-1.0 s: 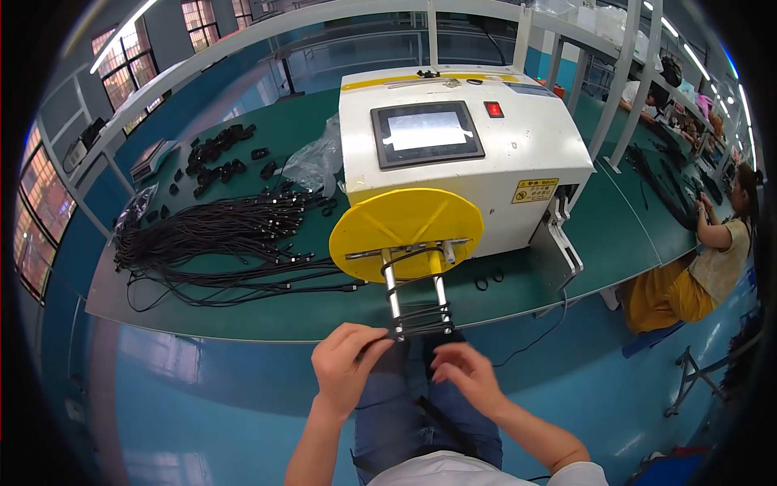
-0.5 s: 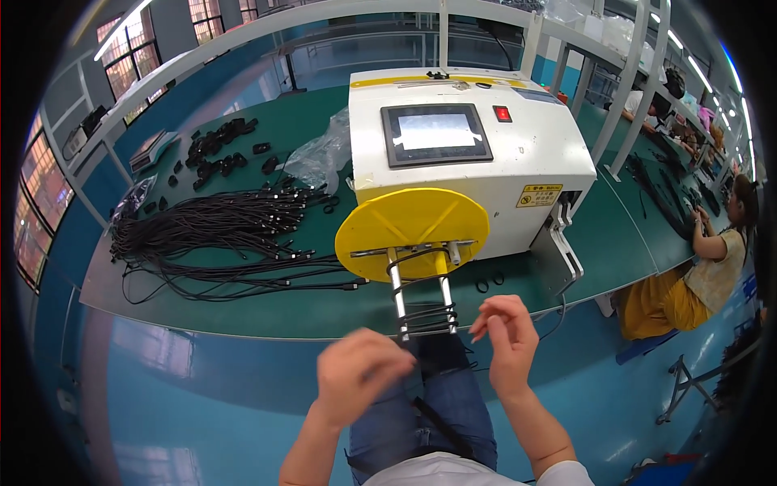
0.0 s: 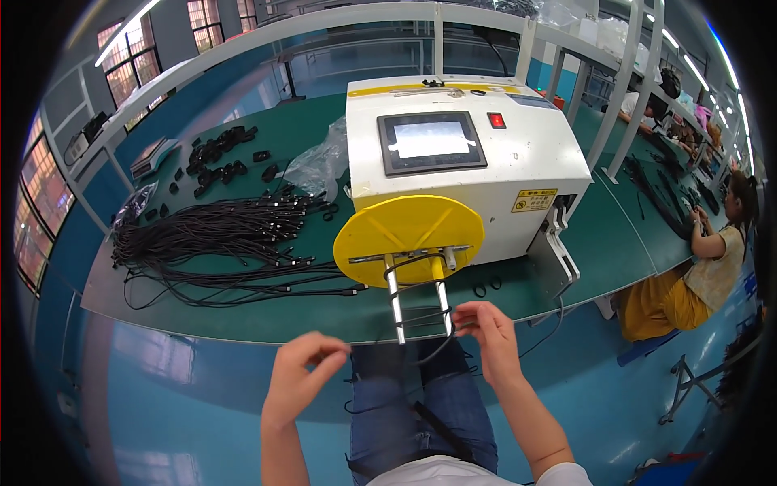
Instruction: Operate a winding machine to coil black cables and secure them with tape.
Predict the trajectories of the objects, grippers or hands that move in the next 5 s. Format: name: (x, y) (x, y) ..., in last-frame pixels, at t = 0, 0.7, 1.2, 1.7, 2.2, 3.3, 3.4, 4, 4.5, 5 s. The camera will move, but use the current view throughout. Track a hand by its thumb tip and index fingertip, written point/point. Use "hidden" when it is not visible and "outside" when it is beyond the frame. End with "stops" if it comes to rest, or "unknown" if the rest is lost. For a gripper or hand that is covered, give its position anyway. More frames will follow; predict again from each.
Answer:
black cable: (420, 321) (419, 300) (432, 338) (337, 292) (330, 291) (337, 292) (338, 291) (339, 288) (346, 286) (354, 283)
left hand: (350, 372)/(359, 358) (369, 321)/(379, 317) (412, 400)/(418, 391) (299, 342)/(302, 343) (289, 331)/(294, 330) (285, 338)/(293, 327) (289, 343)/(297, 333) (295, 319)/(303, 318) unknown
right hand: (482, 306)/(463, 305) (466, 311)/(454, 299) (461, 321)/(452, 312) (456, 321)/(448, 314) (449, 325)/(442, 318) (404, 334)/(398, 323) (351, 335)/(348, 324) (316, 314)/(309, 312) (384, 354)/(376, 346) (387, 358)/(378, 351)

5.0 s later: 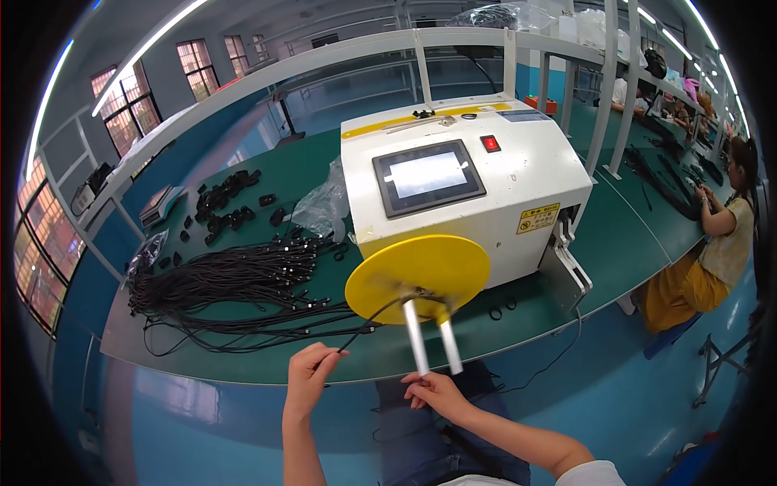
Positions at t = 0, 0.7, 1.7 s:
black cable: (370, 321) (431, 344) (431, 346)
left hand: (338, 356)/(344, 357) (398, 365)/(404, 347) (412, 365)/(394, 323)
right hand: (411, 388)/(402, 382) (425, 390)/(416, 384) (458, 349)/(454, 342)

